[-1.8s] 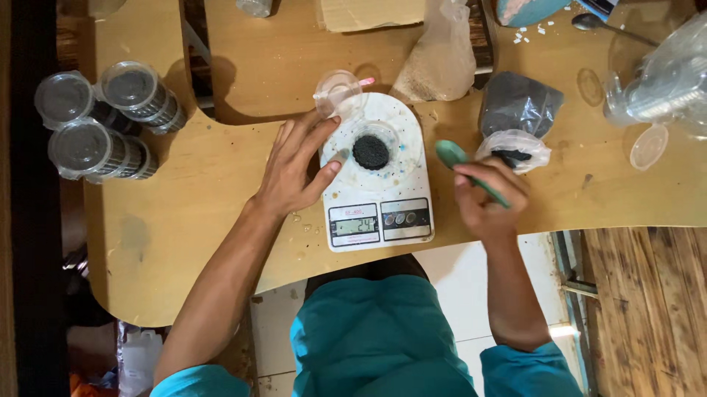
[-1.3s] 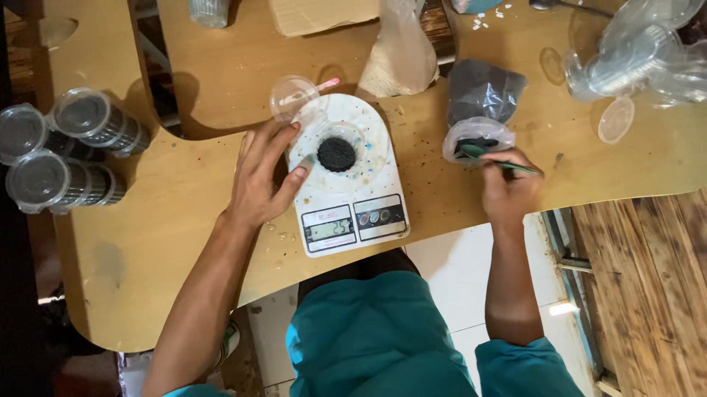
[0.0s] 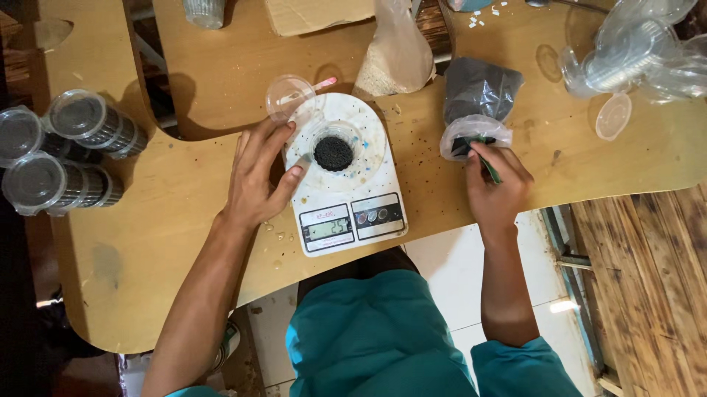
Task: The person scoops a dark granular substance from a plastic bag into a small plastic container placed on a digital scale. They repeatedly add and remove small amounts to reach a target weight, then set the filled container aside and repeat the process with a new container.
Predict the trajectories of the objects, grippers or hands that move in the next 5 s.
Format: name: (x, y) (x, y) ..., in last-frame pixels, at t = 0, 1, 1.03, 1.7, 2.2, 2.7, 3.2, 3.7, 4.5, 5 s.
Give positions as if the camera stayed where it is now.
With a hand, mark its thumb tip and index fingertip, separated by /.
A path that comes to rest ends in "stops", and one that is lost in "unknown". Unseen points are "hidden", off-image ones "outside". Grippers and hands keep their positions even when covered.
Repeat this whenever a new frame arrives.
green plastic spoon: (484, 161) (442, 181) (435, 180) (353, 171) (424, 164) (494, 154) (480, 151) (479, 155) (476, 180) (420, 178)
right hand: (474, 151)/(469, 143) (432, 175)/(427, 171) (424, 174)/(419, 170) (354, 169)/(337, 165) (410, 162)/(405, 158) (485, 156)/(479, 155) (472, 146)/(467, 141) (471, 147)/(467, 142) (470, 176)/(463, 167) (410, 171)/(404, 165)

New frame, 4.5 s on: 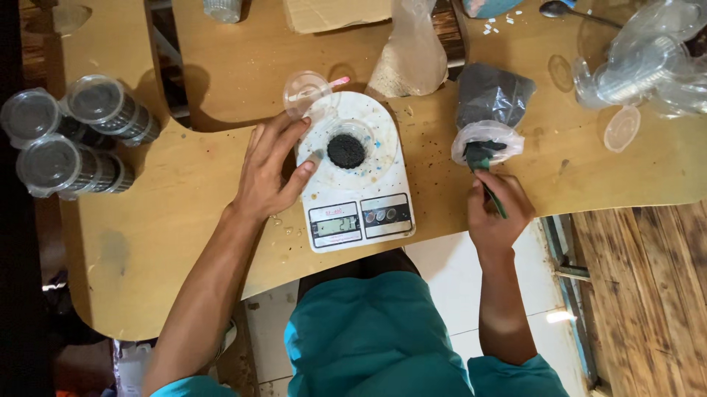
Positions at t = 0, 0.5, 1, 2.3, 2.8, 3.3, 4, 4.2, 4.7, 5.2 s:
green plastic spoon: (487, 184) (434, 178) (376, 169) (488, 161) (488, 166) (483, 178) (474, 191) (451, 185) (384, 165) (399, 161)
right hand: (481, 180)/(475, 171) (424, 172)/(419, 165) (377, 170)/(361, 159) (478, 157)/(474, 147) (480, 156)/(477, 144) (474, 172)/(472, 162) (468, 186)/(465, 178) (442, 180)/(440, 172) (383, 162)/(372, 154) (397, 161)/(383, 149)

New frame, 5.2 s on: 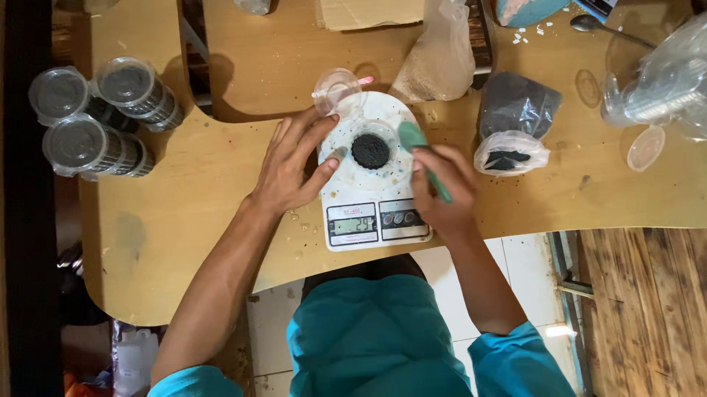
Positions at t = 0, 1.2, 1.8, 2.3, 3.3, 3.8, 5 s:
green plastic spoon: (425, 163) (512, 174) (514, 173) (514, 173) (514, 179) (515, 197) (446, 168)
right hand: (422, 163)/(410, 151) (500, 170)/(495, 162) (503, 165)/(505, 156) (507, 164)/(506, 153) (505, 172)/(503, 161) (510, 193)/(506, 185) (433, 170)/(430, 159)

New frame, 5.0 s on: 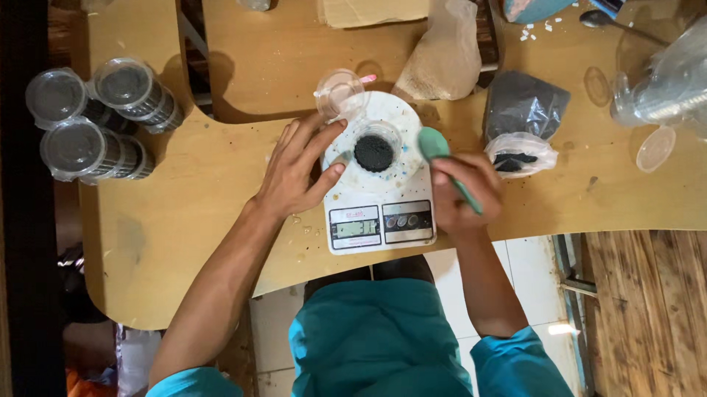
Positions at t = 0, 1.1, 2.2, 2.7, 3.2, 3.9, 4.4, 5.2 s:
green plastic spoon: (451, 172) (519, 173) (530, 181) (525, 199) (480, 200) (425, 161) (540, 193) (533, 171)
right hand: (438, 174)/(434, 162) (510, 169)/(505, 164) (521, 174)/(517, 166) (518, 194)/(516, 189) (471, 192)/(467, 189) (423, 157)/(406, 145) (525, 185)/(520, 182) (524, 159)/(518, 159)

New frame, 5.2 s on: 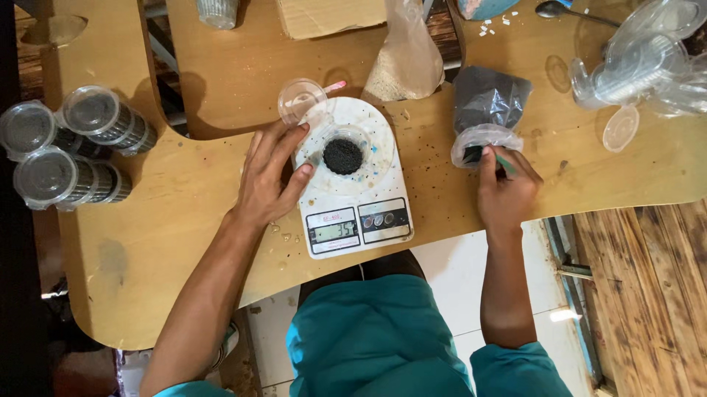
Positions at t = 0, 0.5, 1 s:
green plastic spoon: (499, 160) (498, 166) (508, 172)
right hand: (490, 149)/(484, 150) (488, 154)/(483, 150) (500, 165)/(493, 164)

